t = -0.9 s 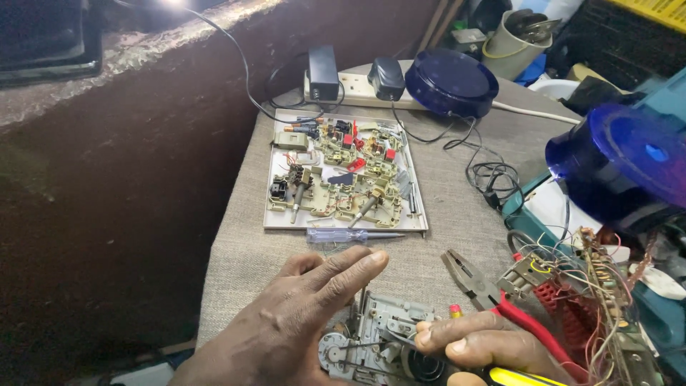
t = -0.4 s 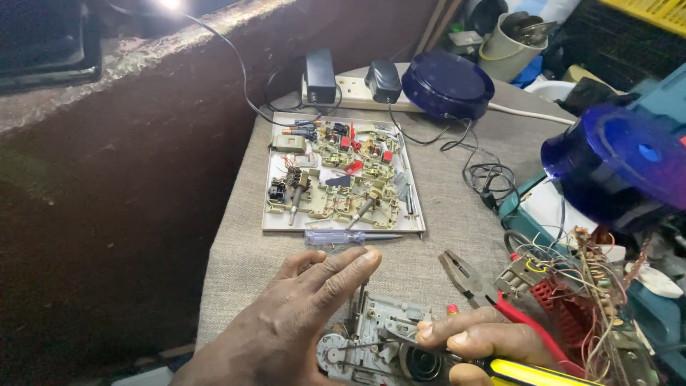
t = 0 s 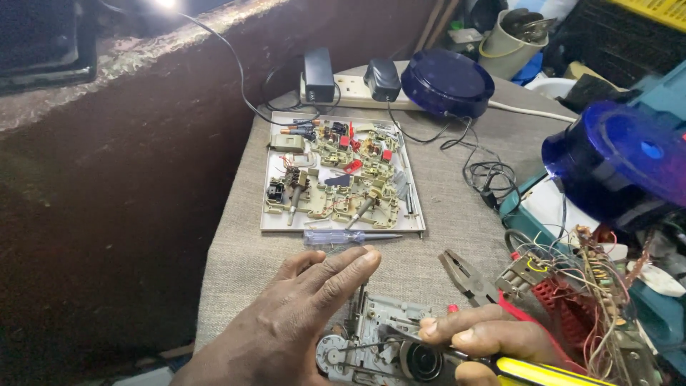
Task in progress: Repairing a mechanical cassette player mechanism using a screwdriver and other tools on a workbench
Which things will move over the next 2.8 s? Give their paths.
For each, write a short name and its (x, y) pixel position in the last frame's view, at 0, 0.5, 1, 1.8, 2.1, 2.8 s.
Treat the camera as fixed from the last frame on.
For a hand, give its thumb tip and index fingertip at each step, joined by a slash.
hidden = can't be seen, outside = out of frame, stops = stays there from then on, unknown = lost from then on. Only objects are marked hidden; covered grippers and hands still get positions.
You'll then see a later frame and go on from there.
yellow and black screwdriver: (525, 372) (523, 371) (556, 364) (471, 308) (453, 311) hidden
grey metal cassette mechanism: (381, 345) (381, 347) (384, 348) (393, 343) (391, 345) (368, 365)
left hand: outside/(374, 252) outside/(380, 256) outside/(376, 256) outside/(364, 263) (351, 356)/(335, 304) (349, 377)/(347, 327)
right hand: (498, 376)/(465, 344) (495, 377)/(462, 345) (509, 362)/(493, 333) (446, 327)/(439, 308) (432, 329)/(422, 311) unknown

